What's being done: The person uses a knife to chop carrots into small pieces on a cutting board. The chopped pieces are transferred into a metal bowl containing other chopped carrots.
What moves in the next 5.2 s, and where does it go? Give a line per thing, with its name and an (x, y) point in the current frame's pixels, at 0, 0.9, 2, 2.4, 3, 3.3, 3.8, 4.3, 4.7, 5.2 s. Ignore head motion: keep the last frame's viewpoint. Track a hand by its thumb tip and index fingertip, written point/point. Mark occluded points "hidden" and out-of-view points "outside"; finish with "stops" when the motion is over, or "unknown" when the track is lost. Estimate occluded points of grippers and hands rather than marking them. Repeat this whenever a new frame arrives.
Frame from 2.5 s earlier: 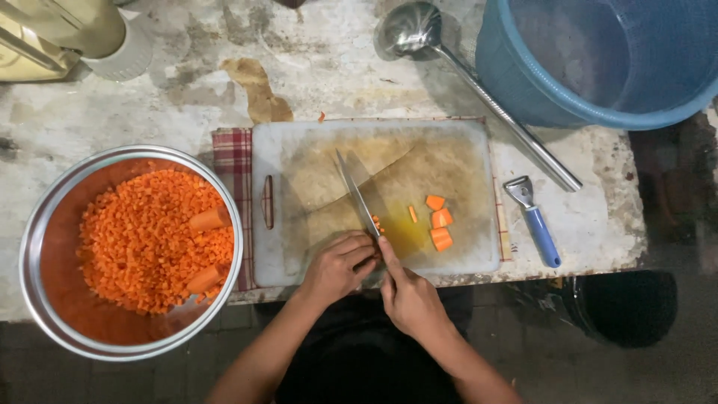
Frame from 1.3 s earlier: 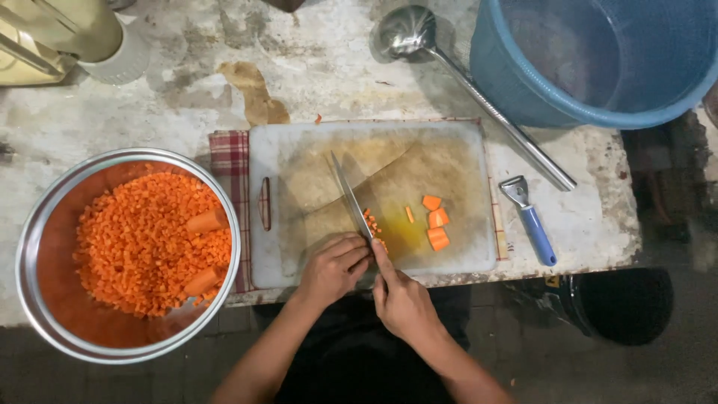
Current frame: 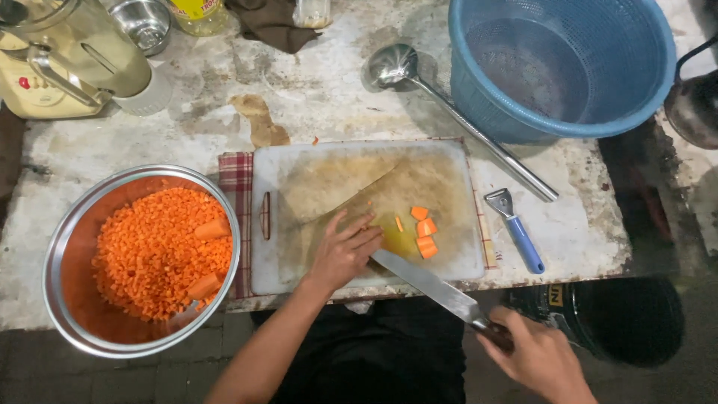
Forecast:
kitchen knife with dark handle: (440, 293) (404, 282) (221, 314) (371, 260) (428, 261) (396, 247) (384, 236) (384, 234) stops
thin carrot stick: (399, 223) (399, 223) (399, 223) (399, 223) (397, 245) (390, 253) (388, 254) (384, 253) (384, 253) hidden
left hand: (373, 240)/(383, 240) (382, 254)/(369, 223) (100, 239)/(67, 224) (189, 224)/(171, 207) (387, 249)/(393, 244) (385, 260)/(388, 251) (382, 257)/(388, 251) (382, 257)/(385, 255) stops
right hand: (485, 344)/(494, 318) (415, 310)/(409, 291) (267, 361)/(251, 323) (397, 311)/(388, 282) (439, 305)/(437, 279) (415, 294)/(412, 262) (399, 288)/(402, 261) (397, 283)/(398, 256) (395, 273)/(396, 254) (395, 276)/(396, 255)

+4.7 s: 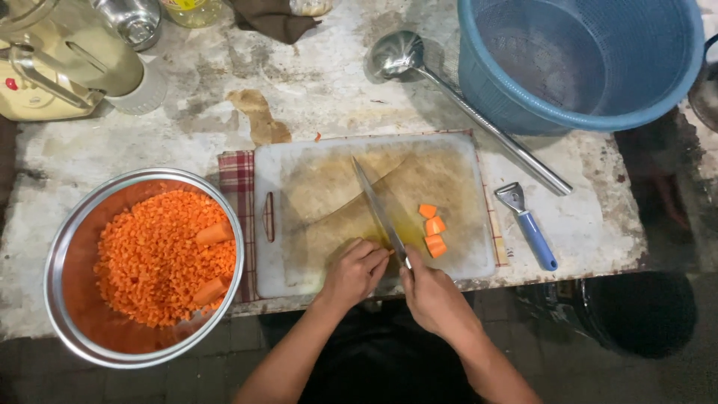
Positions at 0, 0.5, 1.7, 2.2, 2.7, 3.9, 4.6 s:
kitchen knife with dark handle: (387, 226) (386, 228) (420, 276) (456, 282) (393, 272) (490, 263) (480, 260)
carrot slice: (434, 226) (434, 226) (434, 226) (434, 226) (434, 226) (434, 226) (437, 241)
left hand: (388, 257)/(389, 255) (387, 255)/(387, 254) (412, 275)/(412, 242) (381, 254)/(376, 222) (406, 229)/(378, 196) (419, 235)/(423, 222) (445, 249)/(444, 236)
right hand: (402, 273)/(402, 253) (401, 275)/(402, 254) (453, 326)/(459, 306) (479, 327)/(471, 305) (401, 293)/(396, 283) (487, 312)/(496, 285) (478, 302)/(483, 277)

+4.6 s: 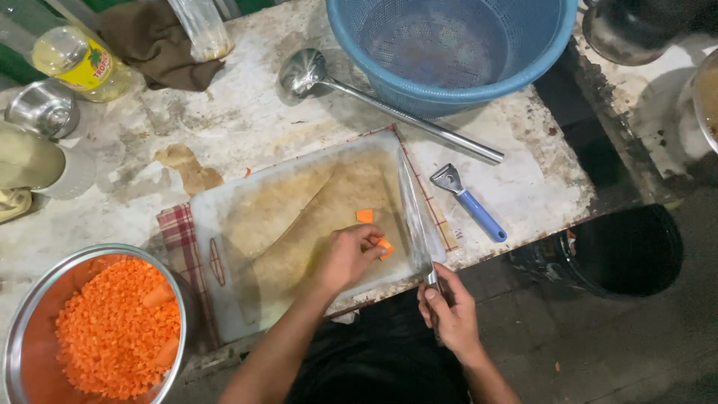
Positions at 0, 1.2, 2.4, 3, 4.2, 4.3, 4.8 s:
kitchen knife with dark handle: (423, 249) (387, 259) (363, 274) (424, 255) (364, 277) (359, 281) (352, 280)
small carrot slice: (365, 215) (365, 215) (365, 215) hidden (330, 265) stops
carrot slice: (378, 241) (341, 267) (334, 266) (337, 271) hidden hidden hidden
large carrot slice: (385, 250) (341, 271) (335, 269) (337, 273) hidden hidden hidden
left hand: (384, 248)/(383, 235) (322, 272)/(337, 274) (332, 282)/(329, 277) (356, 225)/(367, 222) (331, 277)/(330, 270) stops
right hand: (429, 292)/(431, 265) (402, 307)/(401, 280) (386, 318)/(381, 290) (430, 302)/(434, 274) (384, 320)/(378, 291) (382, 323)/(375, 293) (382, 323)/(371, 296)

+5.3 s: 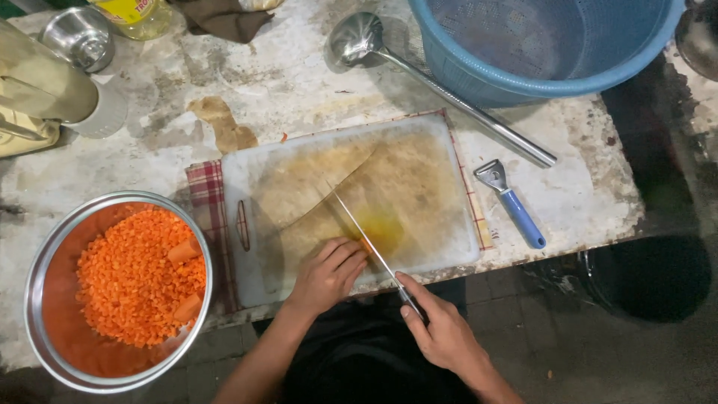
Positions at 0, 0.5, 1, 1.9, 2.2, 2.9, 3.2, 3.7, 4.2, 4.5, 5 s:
kitchen knife with dark handle: (378, 257) (369, 251) (365, 245) (367, 255) (366, 251) (368, 239) (363, 250) (357, 244) (362, 245) (358, 252) (355, 244)
right hand: (405, 308)/(398, 274) (401, 307)/(392, 269) (395, 300)/(386, 262) (398, 312)/(388, 272) (400, 310)/(390, 270) (400, 298)/(392, 263) (397, 307)/(389, 270) (392, 302)/(383, 264) (395, 301)/(386, 264) (394, 306)/(383, 269) (390, 300)/(378, 260)

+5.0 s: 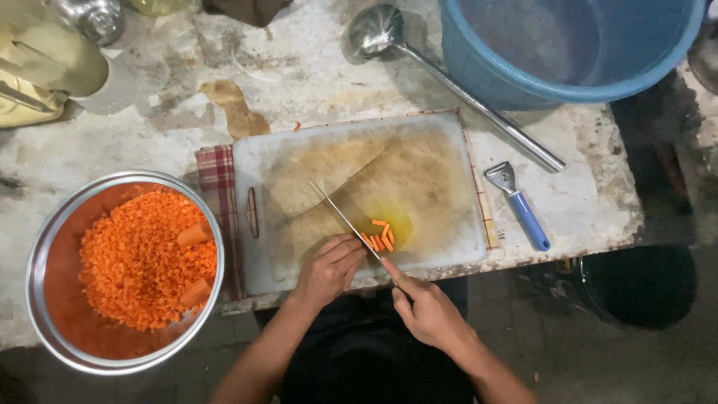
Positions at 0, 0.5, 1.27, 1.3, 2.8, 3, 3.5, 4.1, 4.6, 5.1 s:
kitchen knife with dark handle: (365, 242) (370, 244) (373, 249) (372, 248) (400, 240) (408, 240) (418, 237) (400, 246) (397, 249) (408, 247)
bunch of carrot sticks: (376, 241) (376, 241) (376, 241) (376, 241) (374, 246) (381, 246) (387, 236) (383, 242) (365, 248) (363, 250)
left hand: (363, 256)/(367, 253) (365, 260)/(367, 257) (365, 256)/(367, 251) (365, 256)/(367, 251) (367, 253)/(369, 248) (373, 252)/(386, 238) (386, 244)/(392, 218) (378, 252)/(380, 241) (373, 262)/(371, 256) (390, 249)/(389, 245)
right hand: (396, 299)/(387, 259) (402, 299)/(393, 263) (403, 300)/(394, 265) (403, 299)/(395, 265) (425, 292)/(423, 258) (433, 293)/(430, 259) (436, 289)/(437, 256) (422, 301)/(420, 266) (416, 303)/(415, 268) (426, 302)/(426, 268)

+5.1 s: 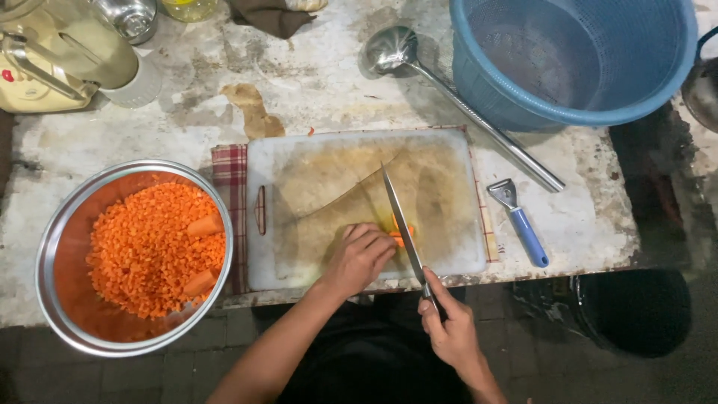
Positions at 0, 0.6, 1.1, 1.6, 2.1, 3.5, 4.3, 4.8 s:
kitchen knife with dark handle: (411, 249) (386, 255) (370, 263) (365, 271) (421, 315) (384, 271) (380, 266) (378, 264)
left hand: (393, 250)/(393, 246) (359, 249)/(362, 241) (366, 262)/(382, 251) (369, 246)/(366, 245) (365, 244)/(364, 247) (361, 261)/(365, 244) (365, 262)/(370, 252) (371, 261)/(364, 240)
right hand: (426, 304)/(427, 270) (406, 307)/(402, 275) (403, 302)/(384, 284) (407, 318)/(386, 298) (464, 362)/(456, 335) (400, 322)/(399, 288) (396, 319)/(394, 287) (395, 317)/(392, 285)

